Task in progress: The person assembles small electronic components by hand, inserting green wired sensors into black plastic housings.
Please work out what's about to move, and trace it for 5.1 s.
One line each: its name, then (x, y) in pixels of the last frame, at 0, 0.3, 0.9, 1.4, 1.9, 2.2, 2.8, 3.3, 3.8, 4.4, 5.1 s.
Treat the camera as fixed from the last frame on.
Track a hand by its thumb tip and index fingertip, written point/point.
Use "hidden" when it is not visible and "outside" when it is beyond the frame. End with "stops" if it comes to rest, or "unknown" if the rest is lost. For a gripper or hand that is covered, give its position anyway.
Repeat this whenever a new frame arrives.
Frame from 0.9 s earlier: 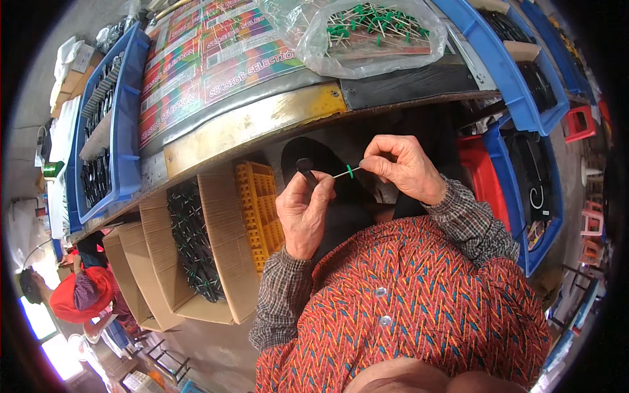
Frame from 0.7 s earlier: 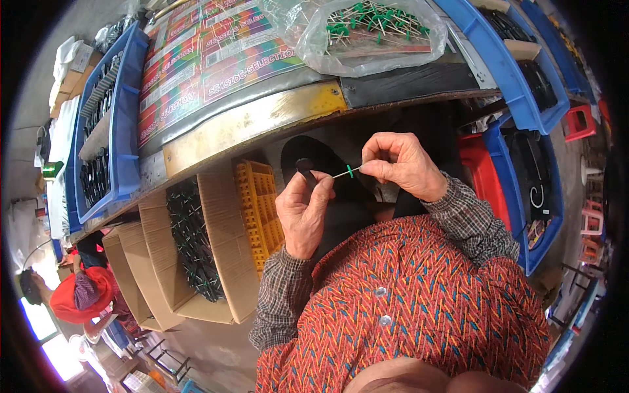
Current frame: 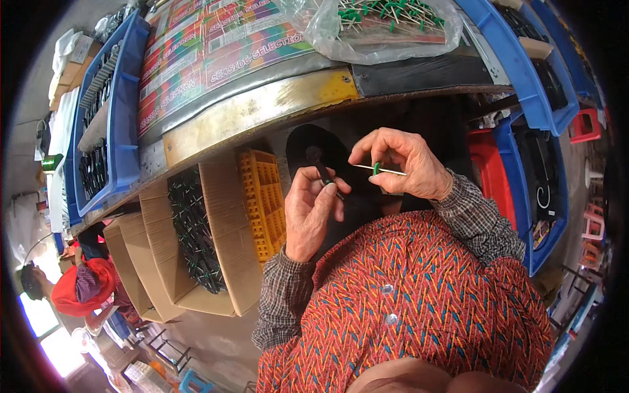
black plastic housing strip: (322, 173) (315, 183) (305, 209) (281, 219) (281, 221) (283, 221) (287, 219) (300, 214) (308, 210) (313, 206) (343, 191)
metal pin with green disc: (376, 169) (358, 177) (352, 200) (317, 215) (310, 218) (311, 219) (316, 216) (321, 214) (328, 212) (333, 208) (358, 197)
left hand: (333, 186)/(331, 173) (323, 196)/(321, 188) (311, 216)/(309, 201) (283, 223)/(287, 212) (285, 226)/(287, 215) (289, 226)/(288, 214) (293, 224)/(290, 213) (304, 222)/(302, 216) (315, 220)/(312, 216) (321, 219)/(316, 217) (341, 208)/(336, 201)
right hand: (373, 178)/(378, 167) (360, 188)/(360, 172) (354, 212)/(355, 192) (321, 228)/(324, 209) (313, 231)/(314, 212) (316, 231)/(317, 212) (318, 225)/(325, 216) (325, 223)/(331, 210) (327, 209)/(326, 202) (334, 221)/(342, 204) (356, 212)/(356, 190)

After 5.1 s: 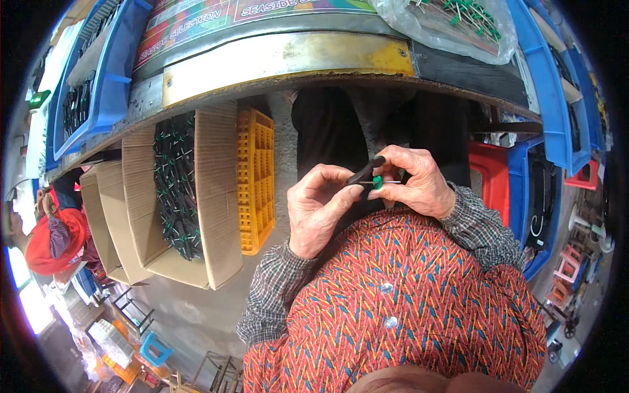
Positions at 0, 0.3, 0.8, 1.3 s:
black plastic housing strip: (364, 172) (378, 173) (383, 175) (384, 181)
left hand: (358, 190)/(354, 181) (369, 189)/(362, 180) (377, 183)/(366, 175) (379, 183)/(369, 178)
right hand: (372, 197)/(377, 174) (382, 196)/(382, 171) (384, 188)/(385, 171) (388, 189)/(385, 174)

